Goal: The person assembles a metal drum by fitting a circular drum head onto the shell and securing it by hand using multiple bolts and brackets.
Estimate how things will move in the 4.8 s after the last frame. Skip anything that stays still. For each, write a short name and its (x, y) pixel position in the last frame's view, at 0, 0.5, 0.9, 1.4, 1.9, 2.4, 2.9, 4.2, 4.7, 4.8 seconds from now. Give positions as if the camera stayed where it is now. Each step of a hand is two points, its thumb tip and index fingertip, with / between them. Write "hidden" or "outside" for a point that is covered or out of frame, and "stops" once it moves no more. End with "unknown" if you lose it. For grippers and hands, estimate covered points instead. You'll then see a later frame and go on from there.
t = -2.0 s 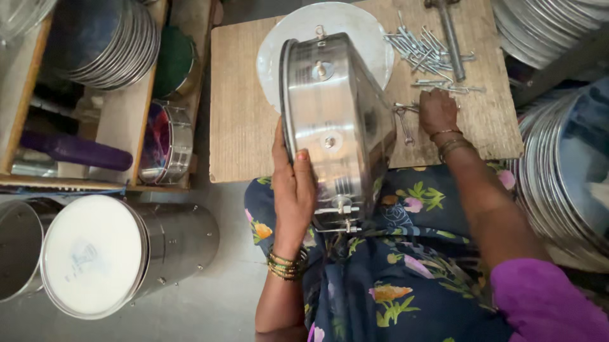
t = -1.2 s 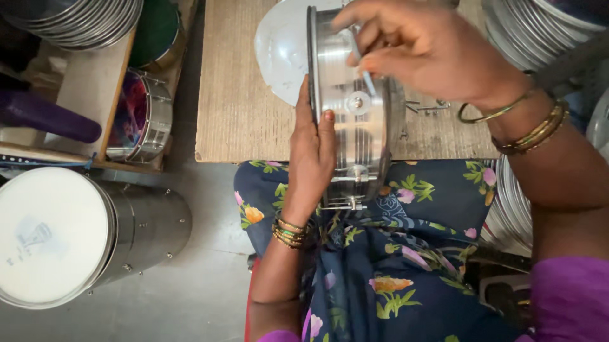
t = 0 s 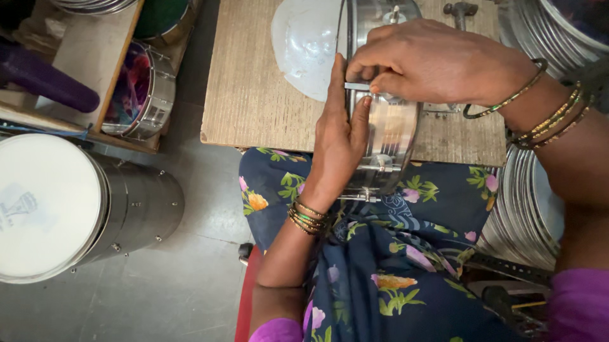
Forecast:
steel drum: (385, 112) (383, 93) (382, 94) (384, 96) stops
metal hook bolt: (364, 88) (374, 92) (366, 98) (364, 103) (375, 104) (380, 101) (380, 107) (380, 111) stops
left hand: (364, 104)/(333, 62) (359, 101)/(331, 60) (355, 104)/(327, 65) (355, 115)/(327, 87) (354, 116)/(335, 96) (359, 112)/(337, 86) (358, 118)/(335, 93) (359, 122)/(336, 95) stops
right hand: (375, 88)/(359, 72) (474, 49)/(472, 40) (453, 113)/(450, 106) (444, 101)/(448, 98) (415, 114)/(420, 100) (411, 107)/(415, 93) (411, 109)/(415, 96) (408, 118)/(414, 99) (410, 115)/(415, 105) (413, 116)/(413, 105)

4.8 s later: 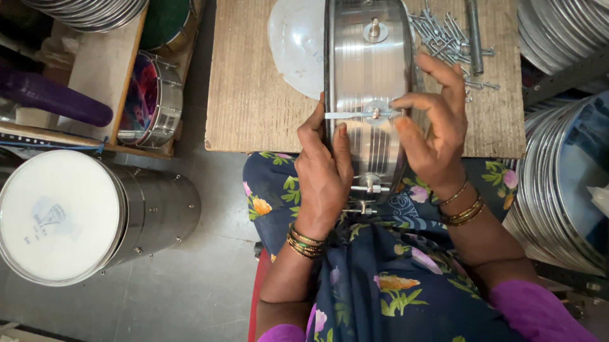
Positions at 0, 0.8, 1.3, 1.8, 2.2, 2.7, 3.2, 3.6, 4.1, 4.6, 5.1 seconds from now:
steel drum: (368, 101) (367, 102) (370, 104) (372, 105) (368, 105) (370, 104) (369, 105) (370, 109) (373, 109) (371, 109) (370, 117)
metal hook bolt: (363, 115) (361, 116) (363, 120) (363, 120) (362, 124) (363, 123) (362, 125) (361, 131) stops
small metal nut: (396, 114) (390, 113) (394, 118) (391, 118) (388, 123) (388, 122) (385, 124) (386, 131) stops
left hand: (342, 128)/(315, 103) (341, 130)/(316, 107) (342, 132)/(317, 108) (341, 133)/(319, 107) (340, 136)/(319, 113) (343, 136)/(320, 111) (341, 137)/(320, 112) (341, 143)/(319, 118) (344, 145)/(320, 121) stops
right hand: (398, 117)/(398, 105) (397, 113)/(394, 105) (398, 98)/(450, 33) (389, 118)/(455, 44) (386, 130)/(391, 119) (384, 129)/(391, 114) (379, 129)/(388, 118) (384, 145)/(392, 118) (381, 141)/(390, 126) stops

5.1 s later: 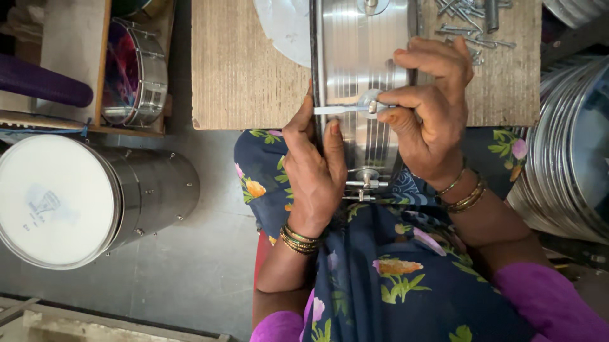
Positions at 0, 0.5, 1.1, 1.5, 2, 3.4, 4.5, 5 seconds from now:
steel drum: (364, 87) (368, 93) (371, 90) (364, 96) (337, 116) (349, 88) (374, 71) (379, 76)
metal hook bolt: (353, 109) (357, 134) (360, 170) (344, 189) (318, 211) (345, 209) (365, 191) (385, 173)
metal hook bolt: hidden hidden hidden hidden hidden hidden (453, 24) (432, 59)
small metal nut: (382, 107) (380, 134) (380, 170) (367, 190) (336, 213) (360, 212) (379, 193) (403, 171)
left hand: (333, 123)/(306, 98) (326, 75)/(290, 31) (338, 87)/(311, 44) (327, 76)/(314, 36) (291, 97)/(280, 61) (322, 117)/(295, 80) (322, 91)/(304, 49) (363, 103)/(320, 55)
right hand: (375, 118)/(386, 100) (373, 142)/(383, 125) (373, 181)/(384, 163) (362, 209)/(367, 187) (421, 70)/(402, 68) (393, 80)/(384, 79) (443, 36)/(457, 0) (428, 85)/(428, 35)

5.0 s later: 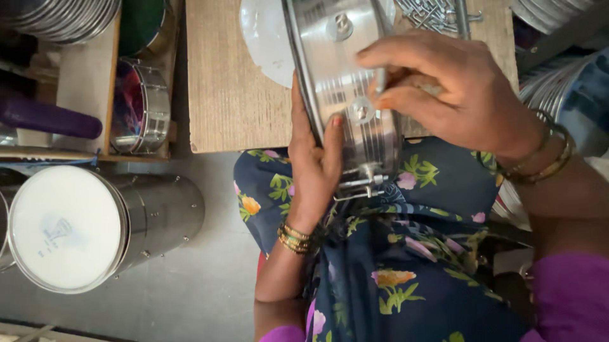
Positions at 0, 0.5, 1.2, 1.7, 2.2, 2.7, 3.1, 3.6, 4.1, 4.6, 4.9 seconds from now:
steel drum: (347, 95) (350, 102) (351, 111) (356, 106) (348, 80) (349, 70) (349, 75) (349, 78) stops
metal hook bolt: (362, 181) (353, 162) (353, 147) (358, 147) (361, 150) (359, 153) (357, 159) (359, 162) (357, 162) (353, 163) (351, 165)
metal hook bolt: (381, 78) (321, 69) (301, 67) (329, 76) (343, 78) (341, 82) (344, 85) (353, 87) stops
small metal nut: (378, 179) (369, 160) (369, 144) (372, 145) (374, 147) (373, 150) (372, 156) (373, 160) (372, 159) (368, 161) (365, 163)
small metal nut: hidden hidden hidden hidden hidden hidden (426, 54) (384, 79) (383, 79) (380, 81) (376, 82)
left hand: (335, 120)/(294, 81) (334, 94)/(291, 55) (350, 78)/(269, 35) (353, 83)/(293, 39) (357, 92)/(291, 47) (356, 97)/(298, 48) (349, 98)/(334, 77) (333, 91)/(341, 83) stops
right hand: (383, 100)/(372, 59) (323, 78)/(288, 53) (327, 73)/(288, 50) (342, 67)/(336, 41) unknown

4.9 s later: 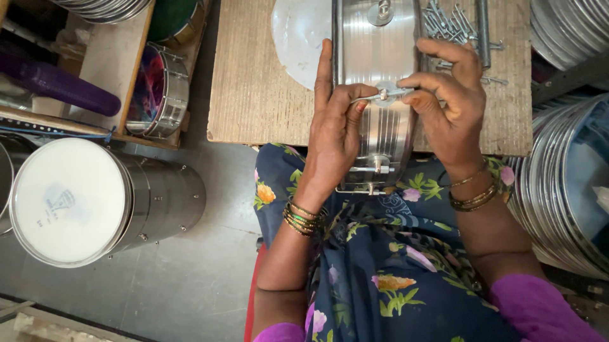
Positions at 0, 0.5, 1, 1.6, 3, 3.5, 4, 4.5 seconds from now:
steel drum: (379, 87) (378, 87) (376, 87) (376, 88) (381, 90) (391, 91) (397, 92) (403, 93)
metal hook bolt: (370, 169) (368, 169) (371, 167) (369, 170) (370, 173) (374, 176) (383, 175) (386, 179)
metal hook bolt: (381, 95) (368, 95) (372, 92) (370, 97) (377, 99) (384, 103) (392, 104) (394, 109)
small metal nut: (384, 169) (383, 169) (385, 167) (382, 171) (384, 173) (387, 176) (395, 176) (398, 180)
small metal nut: (406, 91) (403, 90) (407, 87) (403, 93) (410, 97) (417, 102) (420, 104) (420, 109)
left hand: (362, 97)/(369, 89) (364, 101)/(330, 60) (360, 98)/(318, 55) (357, 100)/(320, 55) (361, 105)/(326, 59) (370, 107)/(337, 60) (377, 108)/(345, 56) (383, 109)/(351, 57)
right hand: (402, 97)/(405, 80) (399, 93)/(408, 80) (408, 84)/(410, 79) (400, 100)/(407, 91) (409, 101)/(416, 75) (425, 90)/(487, 23) (418, 79)/(487, 19) (423, 98)/(501, 30)

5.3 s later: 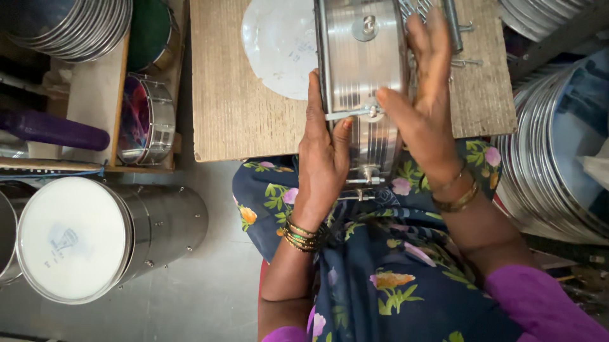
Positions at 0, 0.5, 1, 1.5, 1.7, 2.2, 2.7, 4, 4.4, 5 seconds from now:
steel drum: (362, 97) (347, 97) (354, 98) (355, 96) (348, 101) (337, 105) (339, 110) (316, 91) (340, 80) (341, 91)
metal hook bolt: (363, 181) (358, 181) (358, 180) (358, 182) (345, 192) (347, 198) (345, 209) (332, 201) (352, 188) (347, 193)
metal hook bolt: (356, 112) (344, 113) (352, 111) (353, 116) (345, 131) (335, 148) (336, 166) (329, 194) (348, 174) (352, 167)
small metal nut: (375, 181) (372, 179) (370, 179) (374, 181) (364, 190) (366, 196) (364, 209) (350, 202) (368, 187) (359, 191)
small metal nut: (382, 109) (369, 109) (374, 108) (378, 112) (365, 130) (356, 144) (359, 161) (341, 194) (360, 172) (364, 164)
left hand: (346, 116)/(307, 75) (333, 117)/(292, 78) (339, 116)/(299, 73) (342, 118)/(297, 71) (327, 73)/(281, 31) (301, 62)/(271, 31) (306, 82)/(280, 52) (295, 125)/(271, 96) (304, 106)/(279, 74) (323, 130)/(294, 93)
right hand: (378, 93)/(438, 21) (368, 113)/(380, 87) (368, 111)/(375, 101) (370, 124)/(376, 102) (362, 142)/(365, 120) (352, 150)/(358, 136) (403, 125)/(397, 109) (378, 110)/(371, 111) (407, 79)/(407, 79) (447, 47)/(450, 20)

